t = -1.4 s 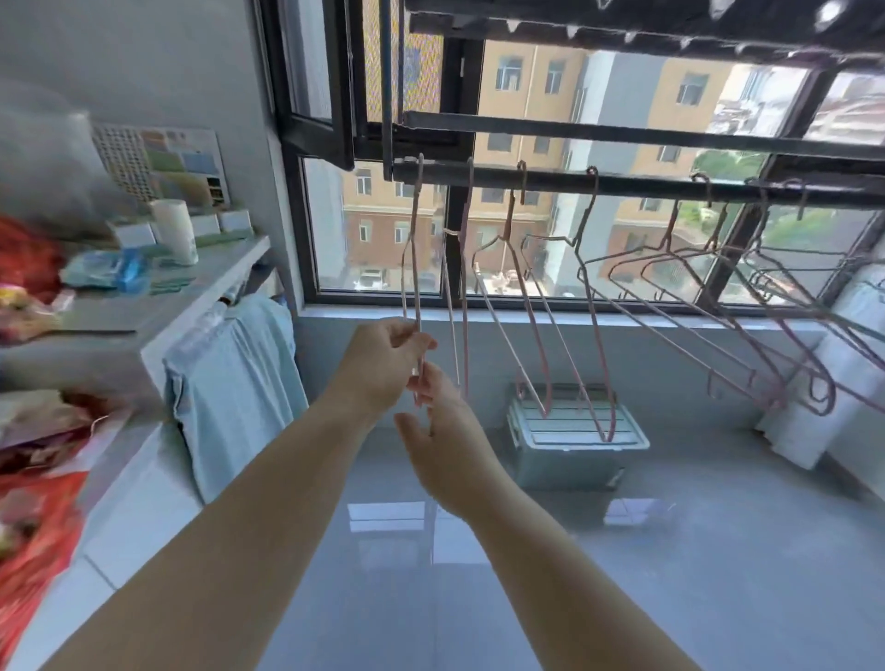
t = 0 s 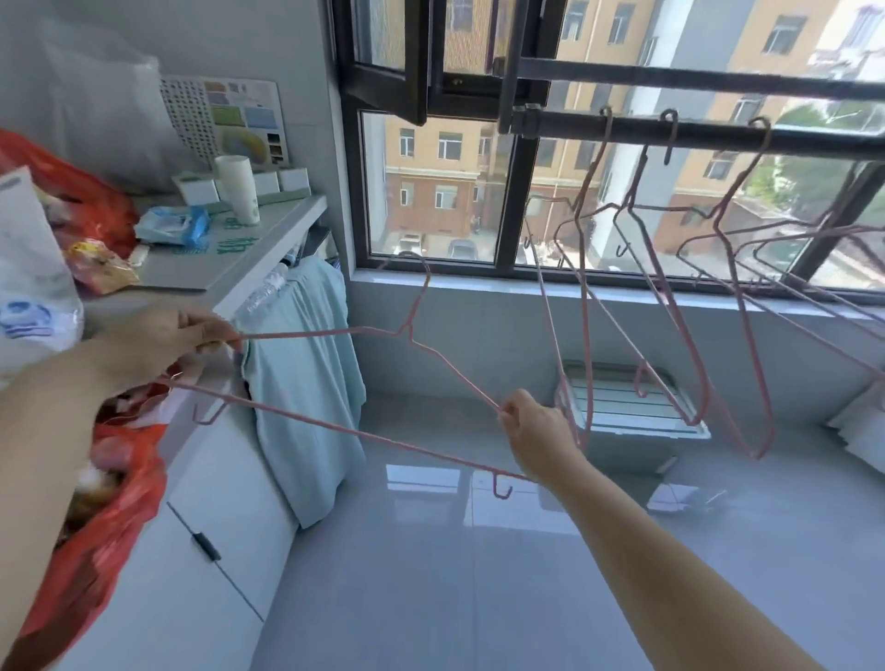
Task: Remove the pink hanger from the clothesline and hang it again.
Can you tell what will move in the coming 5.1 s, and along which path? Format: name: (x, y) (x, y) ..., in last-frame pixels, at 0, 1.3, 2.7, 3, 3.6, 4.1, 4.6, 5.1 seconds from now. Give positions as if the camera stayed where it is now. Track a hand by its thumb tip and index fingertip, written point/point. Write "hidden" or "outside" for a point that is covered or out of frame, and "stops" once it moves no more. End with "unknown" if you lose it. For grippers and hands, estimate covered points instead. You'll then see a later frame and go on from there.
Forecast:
pink hanger: (380, 380) (532, 251) (557, 291) stops
pink hanger: (570, 284) (570, 284) (595, 258) (629, 256) (719, 271) stops
pink hanger: (639, 288) (639, 288) (639, 288) (639, 288) (696, 260) (652, 324) (653, 467) (587, 483)
left hand: (226, 331)/(229, 342) (554, 419)/(533, 322) (580, 318)/(576, 259) (607, 319)/(605, 257) (722, 304)/(759, 308) (635, 341)/(611, 305) (608, 447)/(568, 386) (591, 461)/(606, 464)
right hand: (505, 410)/(500, 414) (541, 312)/(520, 292) (579, 387)/(557, 350) (604, 382)/(589, 342) (703, 353)/(681, 352) (663, 355)/(635, 347) (855, 520)/(821, 515) (694, 582)/(684, 530)

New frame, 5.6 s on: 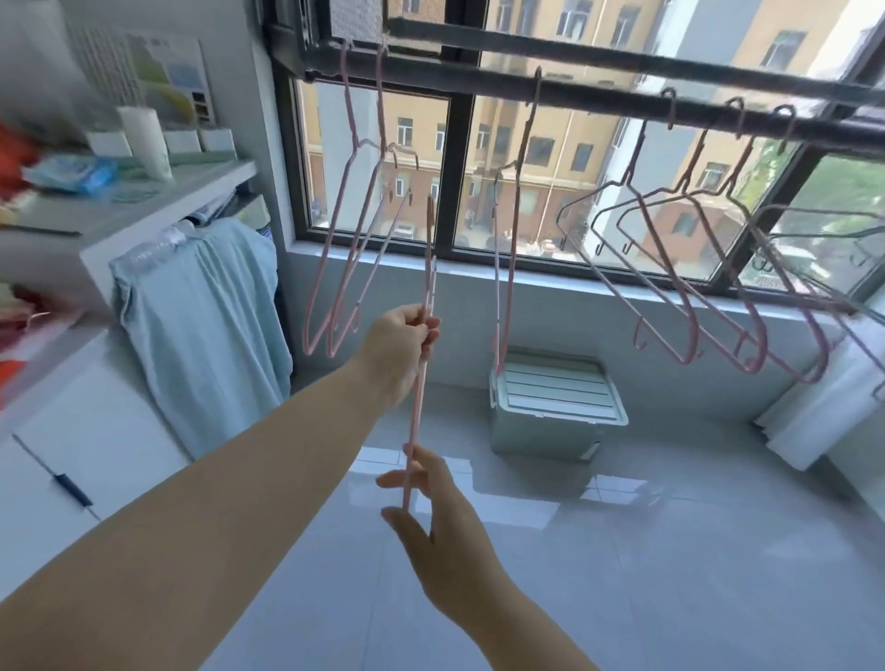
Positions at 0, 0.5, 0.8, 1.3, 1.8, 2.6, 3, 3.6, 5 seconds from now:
pink hanger: (423, 353) (422, 184) (403, 206) (410, 233) stops
pink hanger: (507, 242) (507, 242) (507, 242) (483, 212) (484, 238) (512, 242) stops
pink hanger: (629, 256) (629, 256) (629, 256) (629, 256) (629, 256) (594, 206) (517, 362) (500, 389) (531, 259)
left hand: (422, 330)/(441, 314) (424, 184)/(443, 170) (411, 223)/(414, 200) (487, 266)/(485, 236) (509, 266)/(489, 202) (631, 245)/(614, 225) (496, 354)/(450, 301) (488, 390)/(505, 391) (541, 245)/(538, 236)
right hand: (385, 506)/(393, 454) (391, 307)/(398, 246) (378, 323)/(384, 272) (458, 335)/(451, 290) (524, 314)/(547, 255) (624, 234)/(617, 225) (658, 392)/(637, 390) (577, 478)/(586, 442) (559, 373)/(552, 319)

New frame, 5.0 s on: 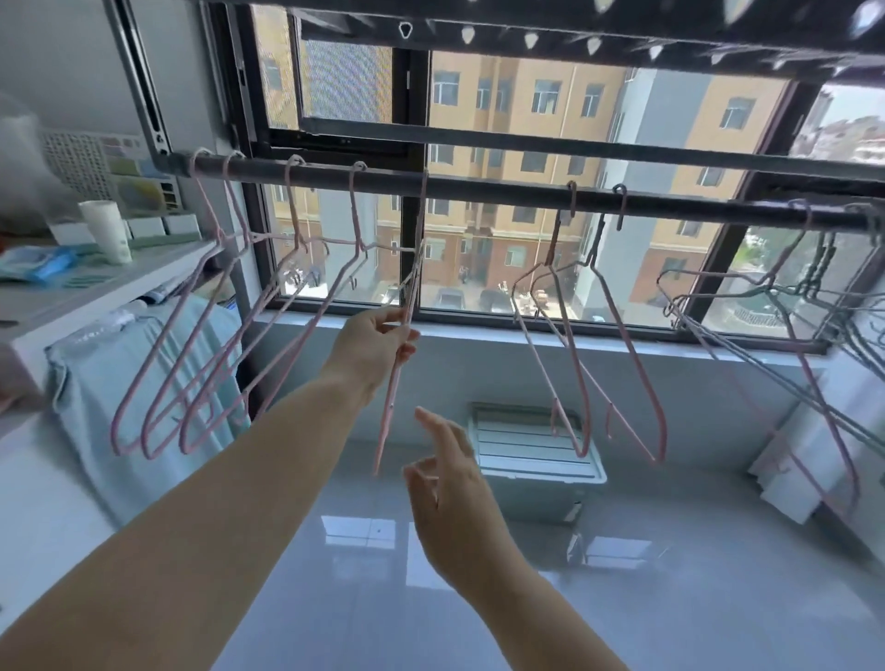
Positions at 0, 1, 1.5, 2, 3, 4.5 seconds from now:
pink hanger: (402, 339) (429, 331) stops
pink hanger: (553, 332) (512, 295) (526, 305) (486, 465) (471, 462) (495, 327)
left hand: (410, 325)/(413, 314) (527, 343)/(502, 316) (517, 394)/(492, 357) (468, 426)/(434, 377) (473, 423)/(489, 410) (517, 370)/(494, 324)
right hand: (409, 462)/(403, 404) (560, 339)/(540, 317) (557, 326)/(539, 311) (614, 503)/(587, 493) (442, 628)/(456, 549) (485, 439)/(488, 396)

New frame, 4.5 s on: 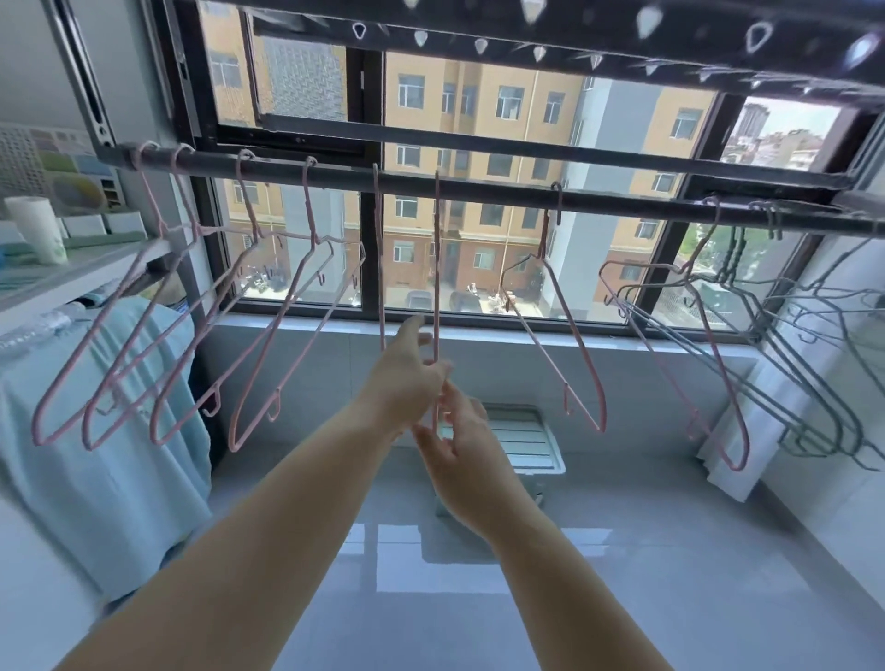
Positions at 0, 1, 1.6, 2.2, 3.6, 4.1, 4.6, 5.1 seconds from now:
pink hanger: (437, 318) (416, 326) stops
pink hanger: (556, 318) (572, 316) (507, 333) (508, 469) (503, 423) (514, 318) (494, 309) (527, 332)
left hand: (449, 355)/(429, 313) (578, 348)/(588, 334) (503, 390)/(477, 356) (408, 453)/(385, 405) (506, 455)/(516, 445) (524, 365)/(526, 335) (511, 340)/(521, 330) (536, 373)/(515, 322)
right hand: (415, 420)/(421, 380) (592, 393)/(584, 388) (592, 350)/(572, 343) (710, 500)/(685, 499) (465, 571)/(462, 543) (498, 443)/(486, 439) (484, 399)/(472, 399) (539, 434)/(549, 402)

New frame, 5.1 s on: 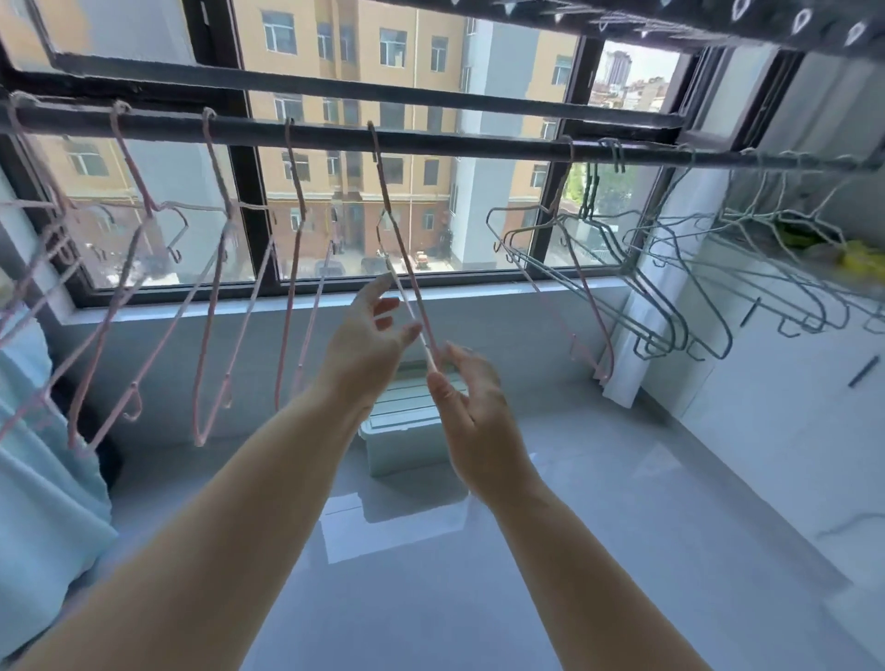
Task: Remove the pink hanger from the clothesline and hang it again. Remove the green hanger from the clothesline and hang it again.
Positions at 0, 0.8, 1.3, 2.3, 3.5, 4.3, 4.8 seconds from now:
pink hanger: (560, 270) (578, 257) (544, 249) (479, 268) stops
green hanger: (597, 274) (597, 274) (597, 274) (597, 274) (549, 261) (533, 445) (497, 416)
left hand: (423, 317)/(398, 270) (595, 319)/(581, 298) (555, 309)/(556, 282) (587, 336)/(576, 273) (564, 375)/(536, 324) (458, 441)/(475, 454) (502, 421)/(518, 425)
right hand: (429, 373)/(438, 343) (593, 360)/(579, 337) (555, 356)/(560, 329) (651, 324)/(659, 273) (585, 278)/(573, 253) (647, 411)/(638, 407) (583, 514)/(561, 484)

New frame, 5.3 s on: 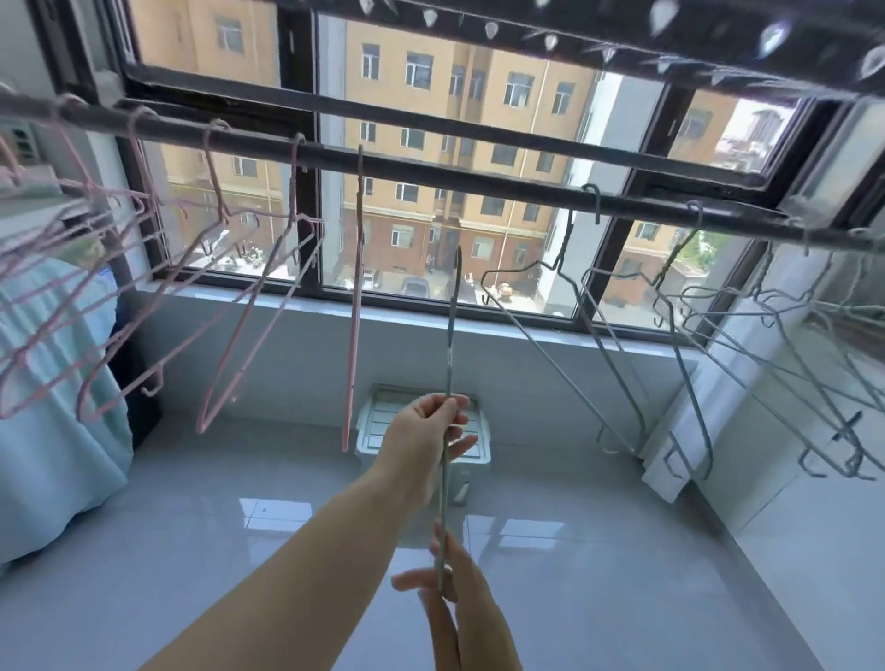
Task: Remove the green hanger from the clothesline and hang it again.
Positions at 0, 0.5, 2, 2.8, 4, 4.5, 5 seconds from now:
green hanger: (447, 422) (440, 303) (418, 309) stops
green hanger: (570, 332) (570, 332) (574, 324) (570, 284) (508, 510) (427, 543) (469, 513)
left hand: (453, 406)/(470, 405) (444, 316)/(448, 286) (620, 386)/(611, 363) (597, 299)/(601, 290) (377, 487)/(377, 452) (331, 544)/(329, 567) (442, 564)/(460, 555)
right hand: (428, 580)/(423, 528) (420, 425)/(423, 371) (616, 435)/(602, 405) (584, 347)/(583, 312) (711, 589)/(669, 563) (602, 603)/(607, 580) (395, 666)/(406, 625)

